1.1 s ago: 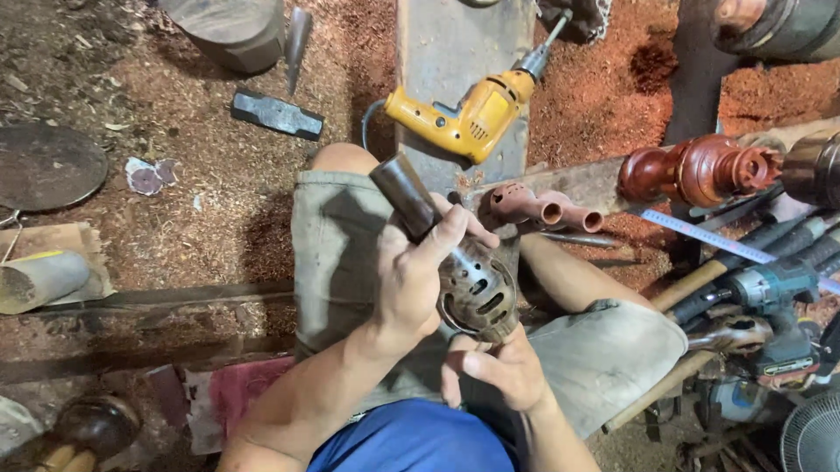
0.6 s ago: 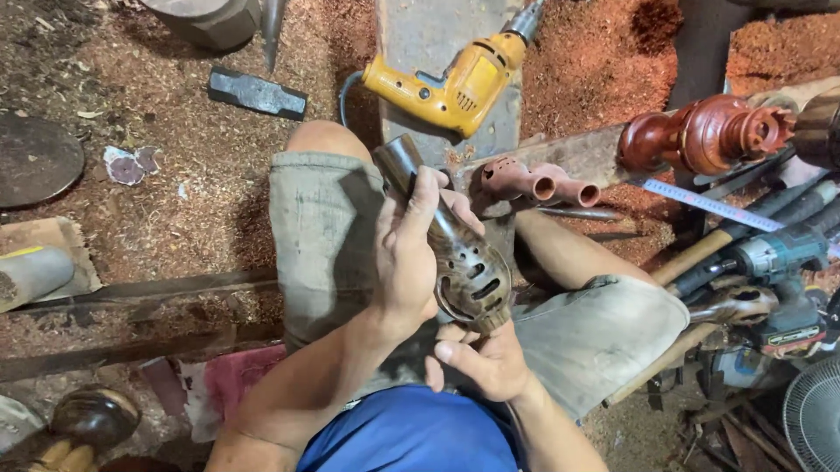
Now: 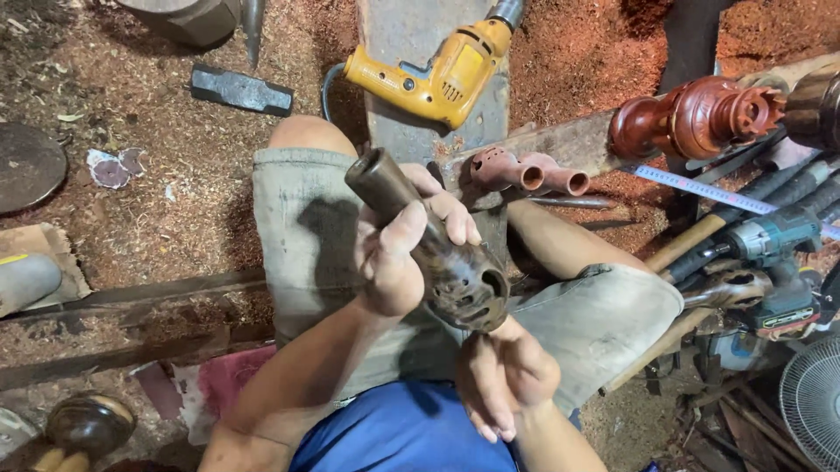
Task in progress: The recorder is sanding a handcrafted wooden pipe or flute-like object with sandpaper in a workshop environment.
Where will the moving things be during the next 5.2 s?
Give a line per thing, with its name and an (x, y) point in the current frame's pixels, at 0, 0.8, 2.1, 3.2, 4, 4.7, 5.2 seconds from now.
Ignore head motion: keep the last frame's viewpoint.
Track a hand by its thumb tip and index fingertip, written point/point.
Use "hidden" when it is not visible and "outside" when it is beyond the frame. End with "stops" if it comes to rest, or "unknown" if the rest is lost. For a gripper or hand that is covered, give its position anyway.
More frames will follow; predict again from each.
dark brown carved wooden pipe: (436, 246) (419, 265) (418, 270) (406, 264) (430, 255) (432, 256) (423, 273)
left hand: (410, 207)/(427, 183) (408, 251)/(392, 212) (403, 252)/(396, 214) (388, 268)/(401, 229) (457, 268)/(460, 231) (392, 273)/(441, 237) (366, 278)/(442, 252)
right hand: (527, 336)/(455, 304) (499, 337)/(471, 313) (462, 367)/(462, 315) (477, 336)/(445, 336) (472, 326)/(447, 334) (459, 320)/(449, 335) (498, 334)/(464, 325)

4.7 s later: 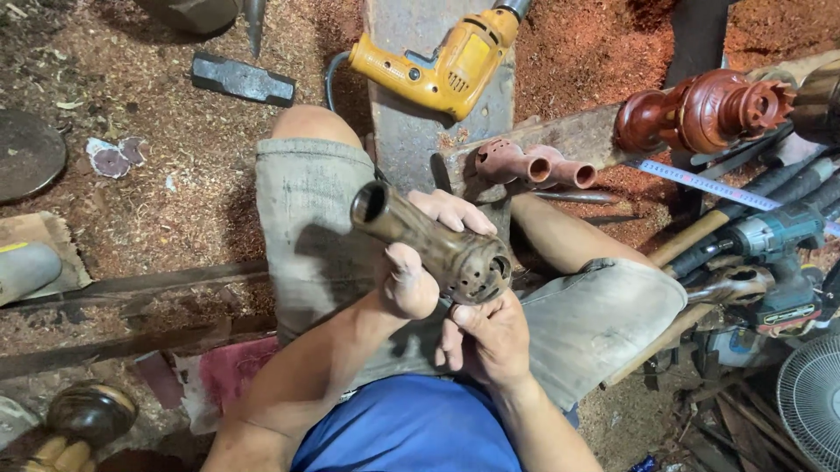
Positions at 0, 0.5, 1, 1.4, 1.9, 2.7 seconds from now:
dark brown carved wooden pipe: (436, 245) (427, 262) (429, 275) (428, 266) (412, 259) (409, 247)
left hand: (396, 261)/(446, 225) (369, 267)/(446, 241) (408, 310)/(458, 252) (444, 281)/(450, 252) (389, 269)/(425, 253) (375, 237)/(408, 232)
right hand: (463, 311)/(452, 325) (502, 325)/(468, 315) (500, 324)/(469, 306) (487, 332)/(465, 312) (495, 312)/(457, 296) (433, 315)/(476, 248)

